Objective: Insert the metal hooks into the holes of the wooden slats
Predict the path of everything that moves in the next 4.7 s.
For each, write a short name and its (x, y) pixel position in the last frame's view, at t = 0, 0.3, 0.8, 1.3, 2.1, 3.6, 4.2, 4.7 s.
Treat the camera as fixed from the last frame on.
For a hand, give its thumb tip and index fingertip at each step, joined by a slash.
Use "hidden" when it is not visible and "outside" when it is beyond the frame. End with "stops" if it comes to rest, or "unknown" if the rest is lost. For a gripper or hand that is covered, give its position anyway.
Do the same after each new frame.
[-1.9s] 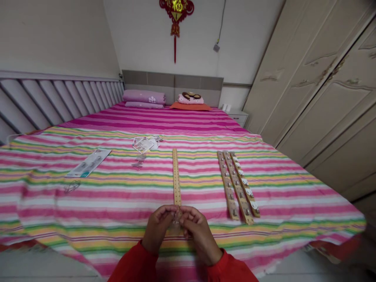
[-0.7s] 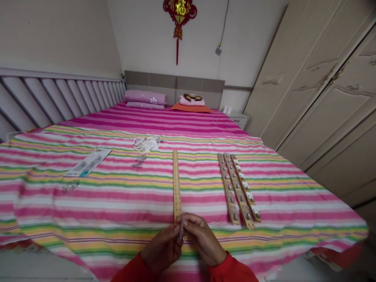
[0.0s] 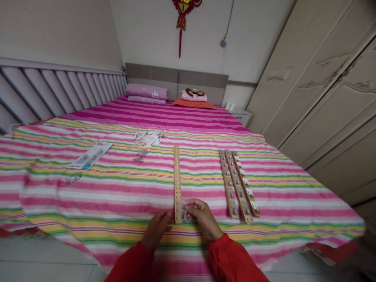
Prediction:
clear adhesive metal hook: (183, 211) (179, 212) (178, 210) stops
clear adhesive metal hook: (137, 160) (137, 160) (137, 160) (137, 160) (137, 160) (140, 158) (140, 157) (146, 171)
left hand: (174, 209)/(175, 213) (174, 206)/(177, 211) (178, 202)/(176, 210) (180, 201)/(173, 211) (182, 200)/(175, 209) (138, 164)/(140, 160) (139, 163)/(138, 161) (144, 169)/(145, 169)
right hand: (185, 206)/(185, 204) (182, 205)/(182, 204) (180, 202)/(183, 202) (179, 203)/(182, 204) (179, 213)/(181, 214) unknown

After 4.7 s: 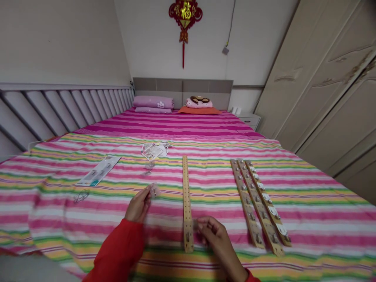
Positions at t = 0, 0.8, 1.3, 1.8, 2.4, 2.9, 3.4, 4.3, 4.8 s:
clear adhesive metal hook: (154, 190) (188, 211) (190, 208) (193, 212) (188, 215) stops
left hand: (152, 187)/(153, 186) (185, 217)/(188, 214) (190, 216)/(190, 215) (181, 214)/(180, 211) (185, 212)/(183, 214) (186, 212)/(183, 209) (186, 213)/(186, 206) (185, 216)/(187, 204) (185, 218)/(186, 204)
right hand: (199, 223)/(198, 223) (190, 221)/(192, 216) (194, 213)/(194, 213) (195, 208)/(198, 211) (190, 208)/(193, 212) (190, 208)/(193, 212) (190, 210)/(193, 213) (188, 217)/(185, 205) (191, 218)/(186, 203)

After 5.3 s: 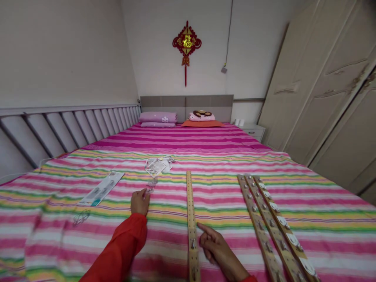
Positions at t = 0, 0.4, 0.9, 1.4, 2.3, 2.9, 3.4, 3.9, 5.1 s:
clear adhesive metal hook: (150, 190) (149, 193) (169, 213) (192, 228) (194, 232) (191, 237) (191, 229) (193, 221) (192, 222)
left hand: (152, 191)/(151, 192) (151, 190)/(150, 194) (167, 213)/(169, 207) (190, 230)/(187, 229) (188, 231)/(189, 224) (191, 233)/(189, 226) (190, 227)/(187, 236) (192, 224)/(191, 224) (190, 222)/(188, 221)
right hand: (201, 241)/(196, 224) (201, 240)/(196, 225) (202, 231)/(199, 229) (201, 224)/(195, 220) (201, 230)/(200, 226) (199, 231)/(195, 233) (197, 224)/(196, 225) (195, 216)/(196, 215) (196, 216)/(197, 217)

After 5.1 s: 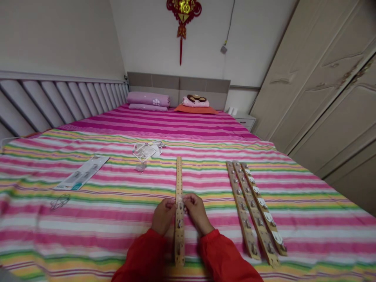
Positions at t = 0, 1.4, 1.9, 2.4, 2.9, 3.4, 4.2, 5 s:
clear adhesive metal hook: (140, 168) (140, 168) (140, 168) (140, 168) (140, 169) (139, 175) (177, 195) (183, 190)
left hand: (178, 204)/(176, 204) (177, 206)/(179, 196) (180, 206)/(181, 197) (179, 207)/(181, 198) (138, 172)/(139, 166) (140, 175)/(138, 174) (168, 194)/(173, 187) (182, 190)/(178, 186)
right hand: (184, 199)/(184, 199) (182, 198)/(185, 200) (182, 195)/(185, 200) (182, 191)/(187, 201) (186, 189)/(186, 199) (186, 189)/(186, 199) (189, 191)/(189, 196) (188, 189)/(188, 189)

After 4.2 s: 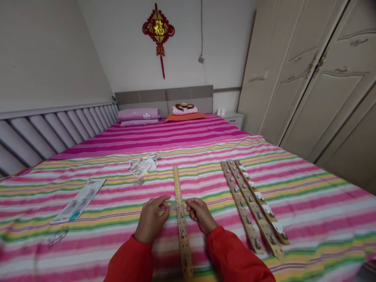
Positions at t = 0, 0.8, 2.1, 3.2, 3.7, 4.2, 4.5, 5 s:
clear adhesive metal hook: (175, 206) (180, 199) stops
clear adhesive metal hook: (138, 183) (138, 183) (138, 183) (138, 183) (139, 182) (151, 191) (166, 197) (177, 196)
left hand: (167, 206)/(170, 198) (179, 200)/(176, 196) (178, 198)/(175, 195) (150, 188)/(148, 184) (143, 182)/(134, 180) (148, 194)/(150, 186) (171, 207)/(167, 191) (174, 193)/(175, 194)
right hand: (188, 200)/(188, 204) (185, 197)/(185, 197) (182, 198)/(184, 200) (183, 196)/(182, 188) (183, 195)/(181, 192) (183, 194)/(182, 192) (185, 194)/(182, 193) (181, 204)/(180, 192)

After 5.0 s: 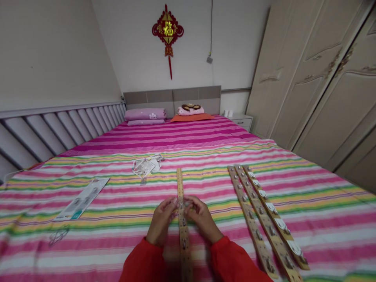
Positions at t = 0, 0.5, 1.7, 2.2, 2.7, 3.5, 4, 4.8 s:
clear adhesive metal hook: (180, 204) (177, 205) (181, 209) (181, 204) (181, 198) (181, 190) (181, 193) (181, 194)
left hand: (177, 199)/(178, 199) (183, 213)/(176, 192) (188, 215)/(185, 194) (180, 205)/(181, 201) (180, 196)/(178, 196) (181, 189)/(178, 189) (181, 189)/(177, 190) (180, 188)/(176, 194)
right hand: (184, 212)/(183, 198) (183, 216)/(180, 206) (185, 208)/(186, 206) (183, 209)/(186, 205) (186, 196)/(186, 195) (183, 191)/(185, 191) (184, 192)/(185, 192) (183, 192)/(179, 188)

